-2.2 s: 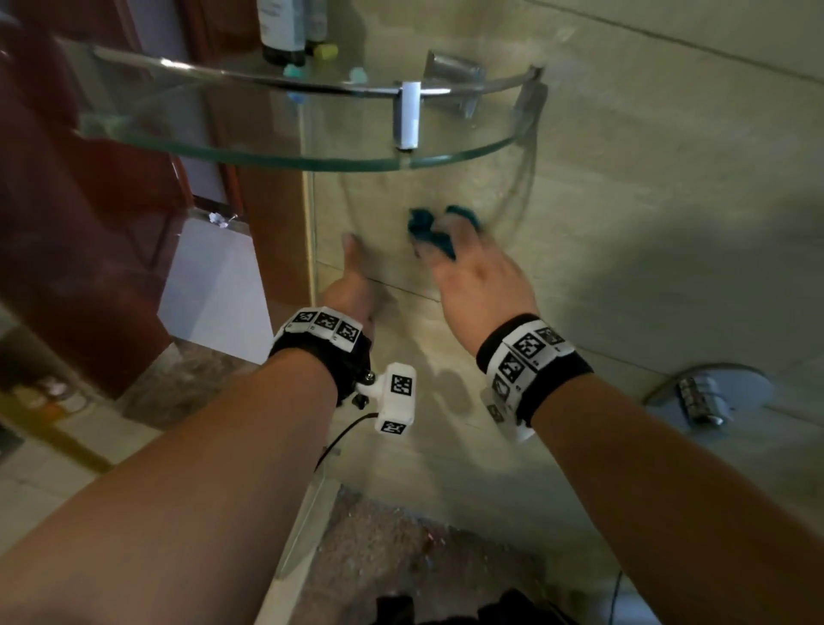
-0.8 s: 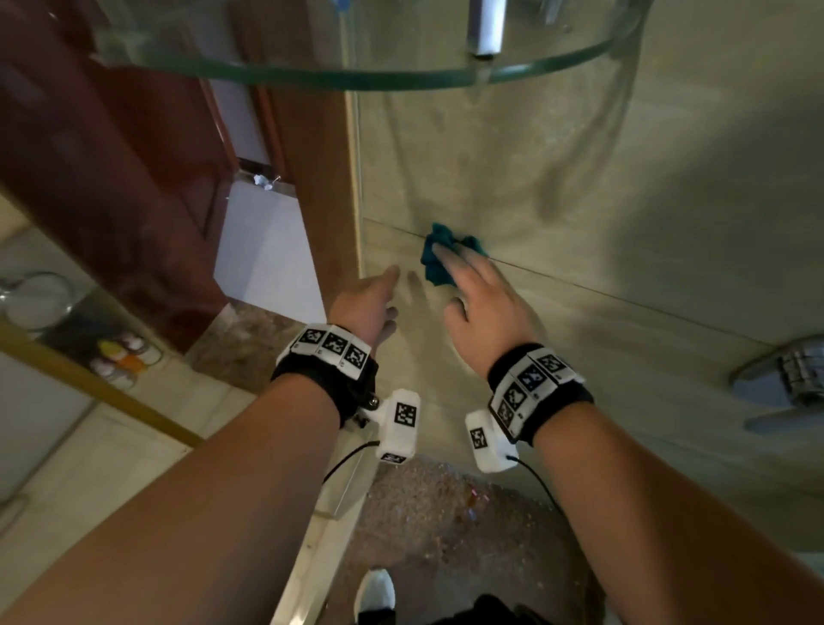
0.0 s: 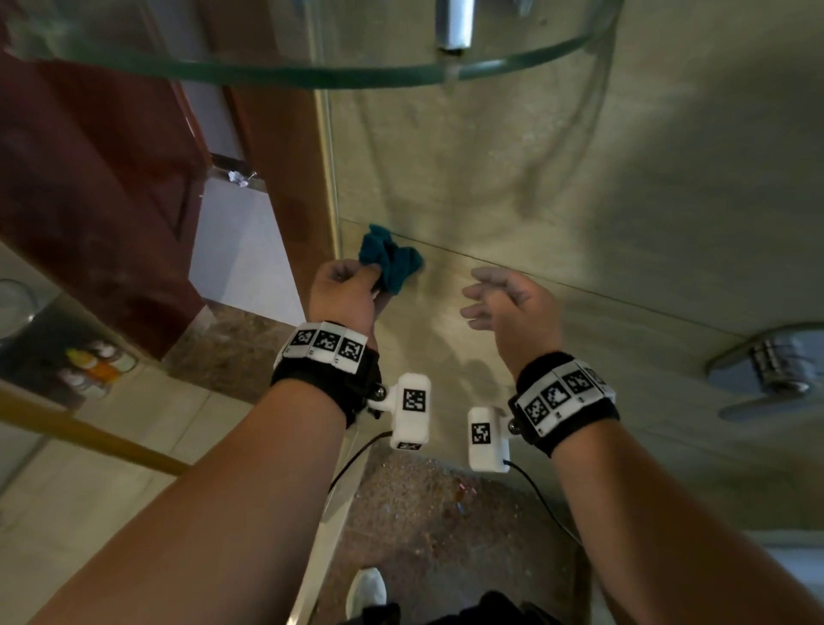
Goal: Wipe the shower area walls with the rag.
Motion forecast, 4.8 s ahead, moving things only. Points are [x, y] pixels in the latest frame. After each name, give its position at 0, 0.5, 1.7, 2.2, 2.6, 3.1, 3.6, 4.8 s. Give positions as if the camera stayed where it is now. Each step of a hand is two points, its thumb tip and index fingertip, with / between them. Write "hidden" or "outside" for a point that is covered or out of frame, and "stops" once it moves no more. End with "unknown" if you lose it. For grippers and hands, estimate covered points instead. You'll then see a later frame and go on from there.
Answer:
teal rag: [389, 259] [526, 297] [653, 326] [701, 321] [465, 218] [431, 184] [457, 158] outside
left hand: [378, 273]/[367, 270] [528, 295]/[513, 293] [650, 319]/[629, 325] [684, 308]/[667, 317] [457, 203]/[434, 213] [458, 217]/[412, 136] [463, 194]/[443, 100] outside
right hand: [494, 295]/[475, 279] [596, 348]/[581, 338] [751, 403]/[748, 389] [774, 401]/[770, 384] [606, 334]/[593, 321] [656, 237]/[699, 165] [641, 208]/outside outside

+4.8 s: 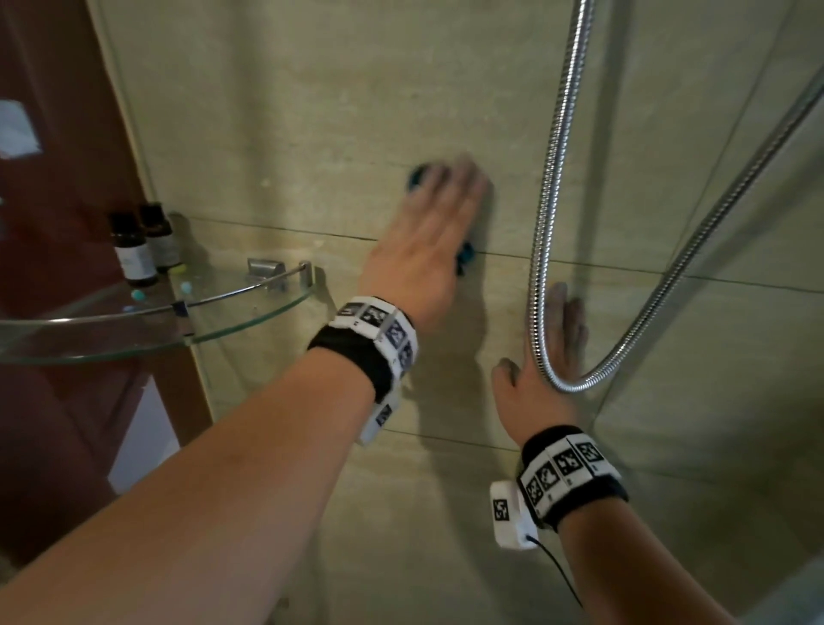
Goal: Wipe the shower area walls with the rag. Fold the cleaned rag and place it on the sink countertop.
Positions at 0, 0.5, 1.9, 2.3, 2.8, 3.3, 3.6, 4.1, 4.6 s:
teal rag: [440, 216] [423, 189] [356, 183] [492, 247] [638, 312] [731, 355] [720, 434] [688, 527] [510, 588]
left hand: [427, 243]/[459, 167] [421, 218]/[446, 138] [364, 223]/[370, 134] [500, 283]/[534, 222] [645, 345]/[690, 302] [735, 403]/[790, 356] [719, 472]/[753, 446] [653, 459]/[669, 431] [474, 515]/[495, 498]
right hand: [510, 365]/[552, 293] [522, 371]/[548, 295] [476, 329]/[519, 263] [562, 390]/[609, 329] [713, 459]/[762, 407] [776, 478]/[822, 424] [753, 498]/[788, 445] [718, 480]/[696, 465] [505, 515]/[489, 512]

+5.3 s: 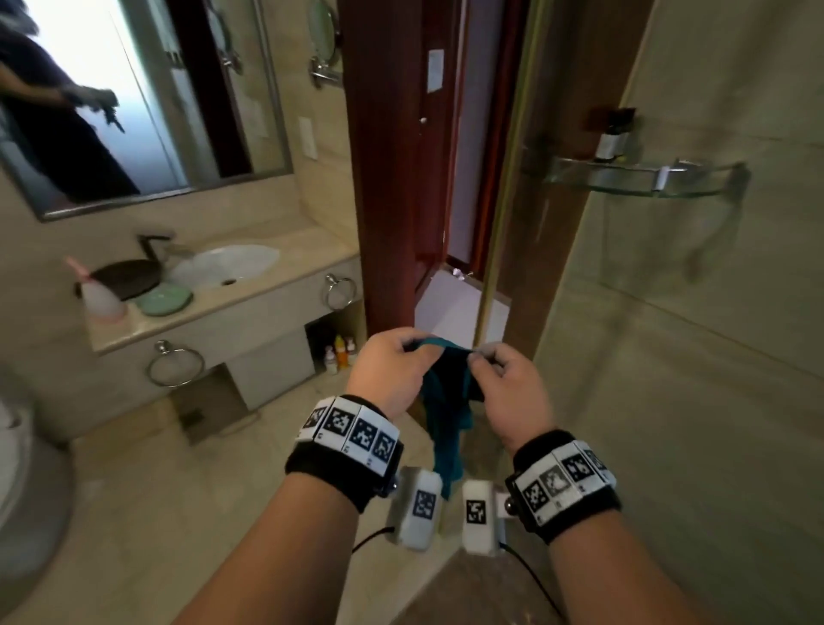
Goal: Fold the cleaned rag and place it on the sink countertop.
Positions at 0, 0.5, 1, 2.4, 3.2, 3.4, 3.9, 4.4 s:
teal rag: [447, 399] [358, 388] [294, 335] [224, 263] [234, 291] [239, 304] [246, 317] [244, 307]
left hand: [430, 343]/[442, 348] [313, 319]/[319, 324] [265, 264]/[267, 268] [180, 213]/[181, 213] [189, 257]/[190, 254] [194, 272]/[194, 267] [216, 290]/[214, 291] [211, 281]/[206, 282]
right hand: [465, 355]/[457, 364] [352, 325]/[350, 329] [289, 276]/[294, 287] [216, 208]/[230, 219] [229, 246]/[233, 246] [233, 258]/[236, 257] [236, 286]/[238, 278] [237, 270]/[234, 272]

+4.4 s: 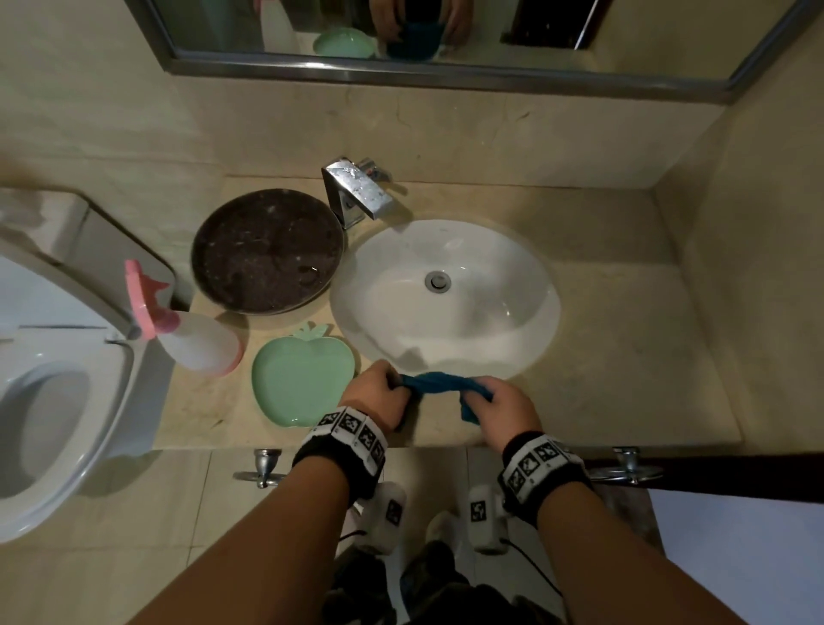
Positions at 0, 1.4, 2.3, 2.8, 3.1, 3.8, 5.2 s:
teal rag: [440, 387] [601, 367] stops
white spray bottle with pink trigger: [189, 332] [189, 332] [189, 332] [189, 332] [191, 331] [167, 331] [110, 134]
left hand: [405, 386]/[395, 385] [387, 280]/[390, 286] [57, 299]/[55, 304] [151, 326]/[153, 311] [174, 332]/[172, 310] [139, 308]/[162, 303] [72, 74]/[91, 77]
right hand: [468, 389]/[459, 391] [518, 280]/[515, 297] [191, 273]/[196, 285] [222, 328]/[229, 306] [183, 353]/[217, 317] [200, 360]/[189, 319] [184, 148]/[197, 167]

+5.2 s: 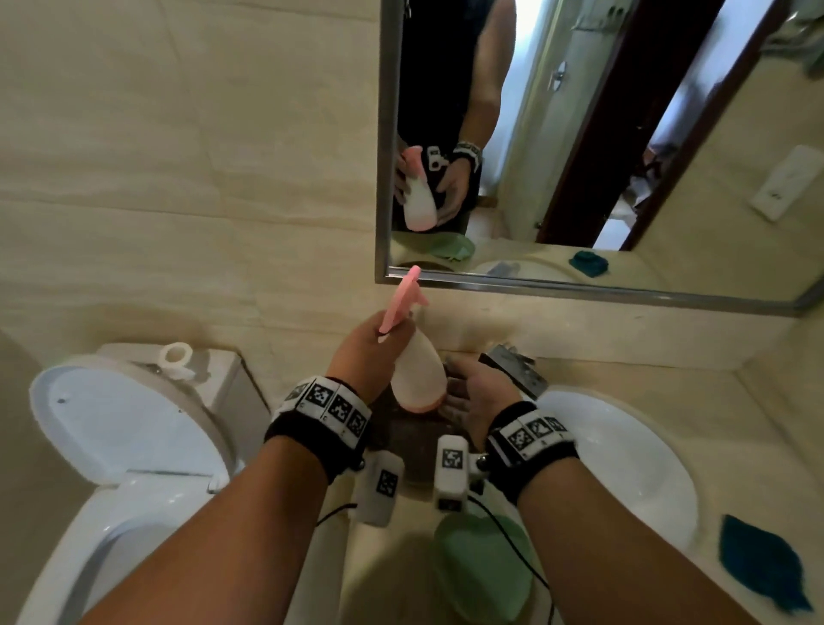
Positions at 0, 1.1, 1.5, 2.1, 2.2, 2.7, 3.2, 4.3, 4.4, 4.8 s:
green apple-shaped dish: [483, 567] [483, 567] [483, 567] [483, 567] [483, 567] [483, 567] [483, 567] [484, 564] [483, 563] [485, 543]
left hand: [412, 320]/[416, 320] [419, 340]/[429, 319] [429, 352]/[430, 340] [430, 363]/[412, 347] [422, 365]/[404, 347] [420, 370]/[406, 364] [416, 460]/[413, 463] [440, 540]/[445, 550] [442, 538]/[448, 548] [442, 519]/[446, 526]
right hand: [441, 357]/[437, 367] [435, 363]/[427, 363] [438, 362]/[433, 361] [450, 369]/[447, 366] [454, 367]/[450, 365] [489, 379]/[484, 382] [535, 490]/[527, 492] [531, 552]/[517, 559] [529, 550]/[516, 555] [529, 528]/[520, 532]

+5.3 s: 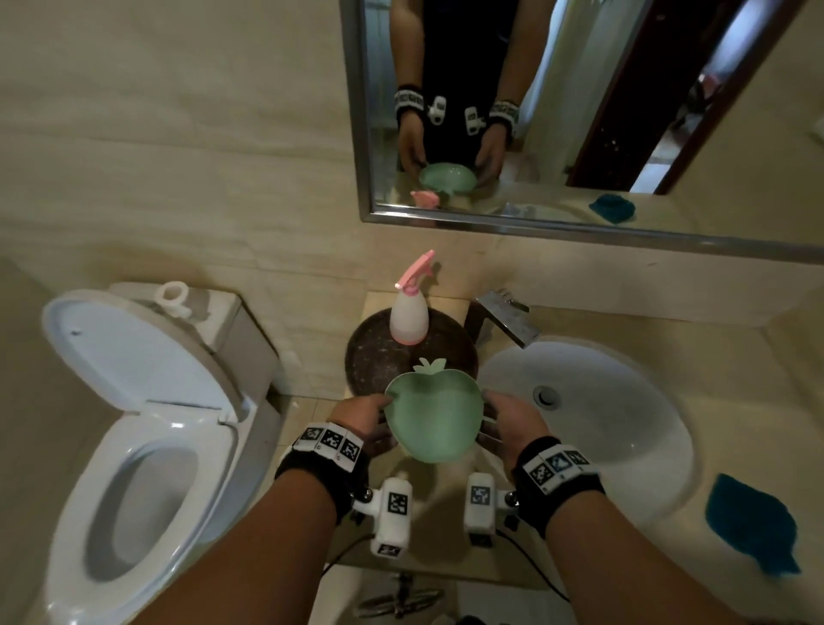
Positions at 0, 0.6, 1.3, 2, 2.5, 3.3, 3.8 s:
green apple-shaped dish: [434, 414] [388, 368] [379, 366] stops
left hand: [391, 400]/[398, 406] [350, 358]/[355, 366] [349, 358]/[345, 361] [352, 365]/[348, 370] [344, 340]/[345, 348] [525, 372]/[524, 376] [701, 481]/[710, 492]
right hand: [480, 394]/[469, 396] [425, 349]/[420, 352] [412, 350]/[408, 354] [412, 345]/[410, 352] [421, 342]/[418, 347] [665, 419]/[649, 427] outside

